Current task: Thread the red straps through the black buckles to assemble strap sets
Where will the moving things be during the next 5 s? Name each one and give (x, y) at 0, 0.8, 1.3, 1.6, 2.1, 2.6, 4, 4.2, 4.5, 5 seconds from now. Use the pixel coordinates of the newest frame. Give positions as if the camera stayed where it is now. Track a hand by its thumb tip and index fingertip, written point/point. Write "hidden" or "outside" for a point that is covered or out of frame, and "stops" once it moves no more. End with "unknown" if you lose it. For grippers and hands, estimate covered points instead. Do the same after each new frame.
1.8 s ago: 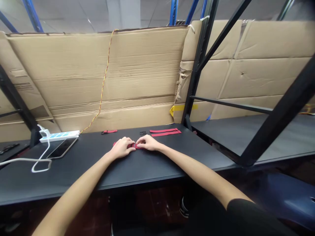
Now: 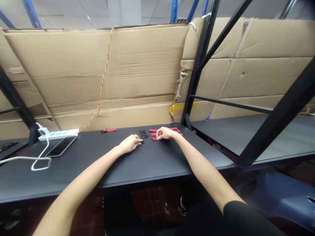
red strap: (110, 130) (111, 130) (117, 135) (130, 141) (131, 146) (130, 144) (137, 147) (140, 146) (156, 143) (159, 142)
black loop buckle: (102, 132) hidden hidden (122, 141) (126, 146) hidden hidden hidden hidden hidden
left hand: (141, 144)/(144, 142) (109, 132)/(109, 129) (110, 141)/(113, 139) (122, 143)/(126, 141) (129, 151)/(134, 143) (128, 142)/(132, 142) (132, 150)/(132, 149) (132, 150)/(131, 148) (128, 147)/(127, 145) (141, 150)/(140, 147)

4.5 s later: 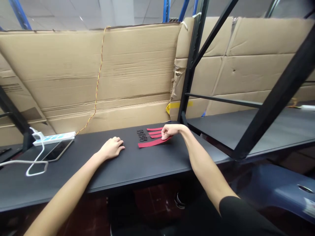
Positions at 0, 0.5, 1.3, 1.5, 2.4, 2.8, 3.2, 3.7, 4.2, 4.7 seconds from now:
red strap: (153, 142) (156, 141) (161, 139) (161, 139) (171, 135) (161, 139) (147, 151) (122, 150) (118, 149) (115, 146)
black slider buckle: hidden hidden hidden hidden hidden (145, 143) (145, 143) (145, 142) (142, 139) (132, 142)
left hand: (126, 147)/(125, 146) (139, 150)/(138, 147) (148, 144)/(148, 142) (146, 144)/(147, 142) (126, 142)/(126, 142) (125, 141)/(125, 142) (123, 140)/(123, 140) (128, 150)/(132, 147) (128, 156)/(127, 154) (129, 143)/(128, 147)

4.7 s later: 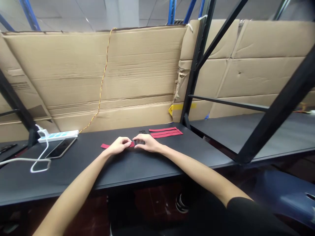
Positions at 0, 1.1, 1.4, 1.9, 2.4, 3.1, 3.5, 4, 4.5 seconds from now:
red strap: (118, 146) (120, 144) (121, 144) (120, 145) (122, 144) (133, 143) (130, 142) (133, 143) (120, 155)
left hand: (132, 143)/(130, 147) (133, 142)/(131, 146) (133, 142)/(132, 143) (135, 145)/(133, 143) (133, 142)/(132, 141) (135, 143)/(133, 142) (136, 146)/(133, 143) (135, 143)/(136, 141) (135, 142)/(133, 142)
right hand: (135, 148)/(132, 141) (135, 148)/(131, 140) (134, 148)/(130, 141) (134, 149)/(133, 139) (134, 148)/(133, 140) (134, 148)/(132, 142) (134, 151)/(131, 148) (134, 147)/(132, 141) (134, 146)/(133, 139)

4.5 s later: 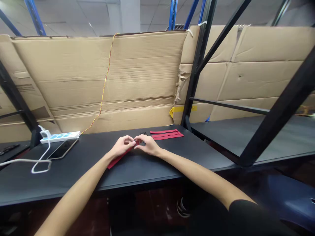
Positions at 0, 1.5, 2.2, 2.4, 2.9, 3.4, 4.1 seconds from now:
red strap: (122, 156) (143, 151) (141, 152) (141, 152) (136, 149) (137, 145) (131, 146)
black slider buckle: (136, 142) (159, 147) hidden hidden hidden hidden hidden
black loop buckle: hidden (147, 145) (138, 143) (135, 144) (129, 142) (132, 144) (135, 150)
left hand: (136, 144)/(134, 144) (135, 149)/(136, 149) (136, 146)/(137, 144) (135, 144)/(136, 144) (130, 139)/(131, 139) (132, 141)/(134, 142) (121, 137)/(122, 137)
right hand: (135, 148)/(134, 141) (162, 150)/(157, 144) unknown

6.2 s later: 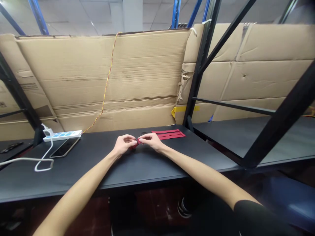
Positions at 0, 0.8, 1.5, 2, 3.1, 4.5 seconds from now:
red strap: (171, 136) (171, 136) (171, 136) (163, 141) (122, 151) (122, 151)
red strap: (137, 143) (137, 139) (137, 141) (113, 139) (109, 139) (109, 139)
black slider buckle: (138, 141) (131, 140) (131, 142) hidden (104, 139) (104, 139)
black loop buckle: hidden (127, 141) (126, 143) hidden (100, 141) (100, 141)
black slider buckle: hidden hidden hidden (147, 141) (148, 144) (141, 143)
left hand: (138, 143)/(135, 140) (133, 143)/(134, 138) (132, 145)/(133, 141) (110, 140)/(110, 138) (142, 152)/(142, 151) (140, 146)/(141, 146)
right hand: (140, 141)/(138, 141) (143, 136)/(144, 137) (144, 138)/(143, 138) (163, 141)/(166, 141) (153, 146)/(150, 143) (142, 146)/(140, 145)

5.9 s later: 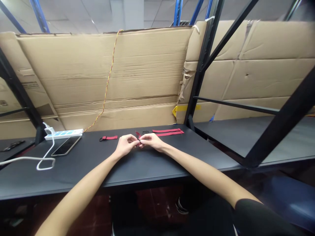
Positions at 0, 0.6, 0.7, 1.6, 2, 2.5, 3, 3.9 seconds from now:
red strap: (137, 138) (138, 141) (138, 140) (135, 141) (140, 144) (136, 148) (143, 148) (145, 143)
black slider buckle: (139, 140) (138, 141) (137, 140) (139, 141) (151, 140) (155, 141) (163, 143) (163, 143)
black loop buckle: (138, 140) (138, 140) (138, 140) (138, 140) (138, 140) (134, 141) (131, 143) (135, 141)
left hand: (140, 142)/(138, 142) (142, 145)/(141, 139) (141, 144)/(140, 138) (141, 145)/(140, 140) (130, 142)/(131, 141) (134, 144)/(135, 143) (131, 145)/(133, 141) (137, 143)/(132, 143)
right hand: (141, 143)/(139, 142) (142, 142)/(141, 140) (142, 141)/(141, 140) (142, 142)/(141, 140) (152, 136)/(150, 138) (142, 146)/(139, 144) (138, 152)/(139, 149) (140, 142)/(141, 144)

